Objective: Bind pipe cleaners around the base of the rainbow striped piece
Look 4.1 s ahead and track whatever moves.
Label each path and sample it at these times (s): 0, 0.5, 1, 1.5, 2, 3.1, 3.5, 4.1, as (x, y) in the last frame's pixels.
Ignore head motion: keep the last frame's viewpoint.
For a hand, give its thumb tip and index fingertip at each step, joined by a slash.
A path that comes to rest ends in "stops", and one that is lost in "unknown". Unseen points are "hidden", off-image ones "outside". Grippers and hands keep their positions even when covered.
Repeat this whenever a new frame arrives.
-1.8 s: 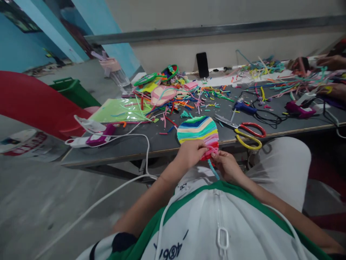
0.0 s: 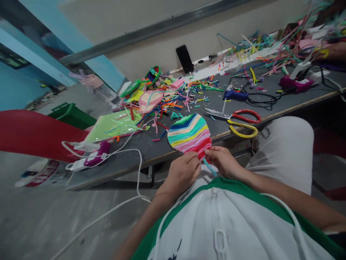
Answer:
left hand: (199, 165)/(201, 166) (198, 163)/(198, 166) (195, 166)/(192, 162) (198, 160)/(196, 161) (199, 162)/(195, 163) (202, 164)/(198, 170) (201, 166)/(199, 168) (197, 167)/(197, 167)
right hand: (205, 151)/(208, 154) (202, 153)/(206, 155) (202, 154)/(206, 155) (200, 156)/(201, 158) (199, 158)/(200, 158) (201, 157)/(208, 151) (202, 157)/(210, 151) (204, 155)/(207, 147)

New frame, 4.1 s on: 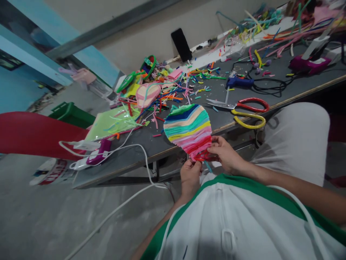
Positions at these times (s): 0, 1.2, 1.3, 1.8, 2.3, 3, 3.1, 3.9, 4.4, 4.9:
left hand: (201, 161)/(201, 161) (203, 160)/(201, 157) (204, 159)/(201, 155) (202, 158)/(197, 154) (202, 158)/(197, 153) (204, 160)/(198, 154) (202, 159)/(198, 154) (199, 156)/(201, 152) (200, 161)/(199, 155) (204, 161)/(202, 155)
right hand: (208, 149)/(211, 140) (207, 151)/(214, 142) (206, 151)/(213, 142) (208, 150)/(205, 147) (208, 150)/(208, 152) (210, 145)/(212, 146) (210, 146)/(212, 146) (206, 156)/(205, 150) (204, 155)/(204, 154) (205, 156)/(206, 157)

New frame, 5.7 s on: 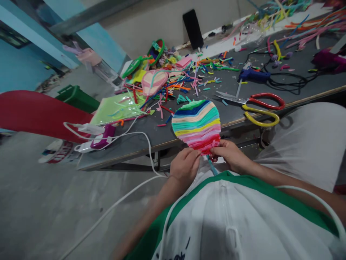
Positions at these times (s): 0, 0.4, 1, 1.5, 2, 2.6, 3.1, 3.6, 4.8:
left hand: (198, 159)/(201, 153) (200, 157)/(203, 155) (197, 155)/(191, 153) (203, 155)/(202, 154) (204, 155)/(201, 153) (204, 155)/(202, 156) (205, 156)/(205, 161) (206, 155)/(205, 162) (210, 156)/(208, 158)

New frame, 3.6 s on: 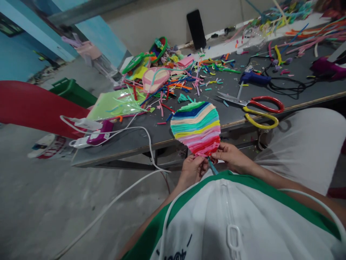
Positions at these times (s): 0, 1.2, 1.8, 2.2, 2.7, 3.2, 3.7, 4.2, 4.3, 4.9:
left hand: (207, 155)/(206, 161) (211, 155)/(208, 157) (212, 155)/(209, 159) (213, 157)/(210, 160) (213, 158)/(208, 163) (211, 159)/(209, 164) (211, 159)/(208, 166) (210, 158)/(207, 166) (210, 158)/(207, 166) (210, 163)/(209, 157)
right hand: (213, 155)/(212, 152) (211, 157)/(210, 155) (212, 155)/(211, 155) (213, 157)/(212, 155) (217, 156)/(219, 158) (219, 155)/(220, 157) (222, 147)/(219, 144) (225, 143)/(226, 145) (224, 142)/(226, 145) (213, 154)/(213, 154)

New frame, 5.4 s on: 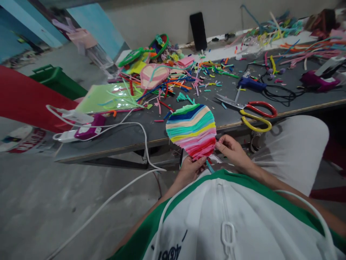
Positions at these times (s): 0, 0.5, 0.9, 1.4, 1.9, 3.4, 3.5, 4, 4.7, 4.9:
left hand: (206, 158)/(205, 158) (206, 155)/(207, 157) (206, 155)/(206, 158) (206, 162)/(204, 159) (199, 157)/(199, 156) (192, 152)/(195, 152) (188, 149)/(194, 149) (190, 149)/(193, 148) (192, 152)/(190, 154) (192, 151)/(191, 154)
right hand: (215, 146)/(218, 147) (219, 144)/(221, 151) (219, 144)/(220, 149) (212, 150)/(210, 152) (211, 149)/(211, 152) (220, 130)/(217, 137) (219, 129)/(217, 136) (219, 132)/(215, 135) (218, 136)/(217, 140) (218, 136)/(217, 141)

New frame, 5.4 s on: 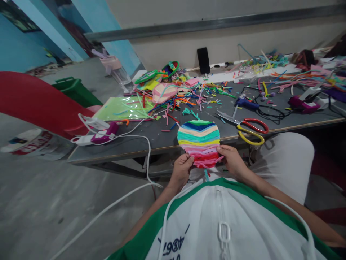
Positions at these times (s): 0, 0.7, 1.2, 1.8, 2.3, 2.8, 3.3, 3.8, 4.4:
left hand: (195, 158)/(194, 160) (191, 156)/(195, 157) (191, 152)/(197, 155) (202, 155)/(206, 154) (196, 158)/(205, 159) (208, 161)/(207, 168) (208, 162)/(205, 171) (198, 155)/(206, 169) (210, 160)/(208, 166)
right hand: (217, 147)/(217, 152) (219, 146)/(216, 149) (220, 153)/(222, 161) (220, 157)/(220, 162) (221, 156)/(220, 162) (217, 157)/(217, 164) (219, 157)/(219, 163) (226, 154)/(221, 167) (218, 158)/(218, 166)

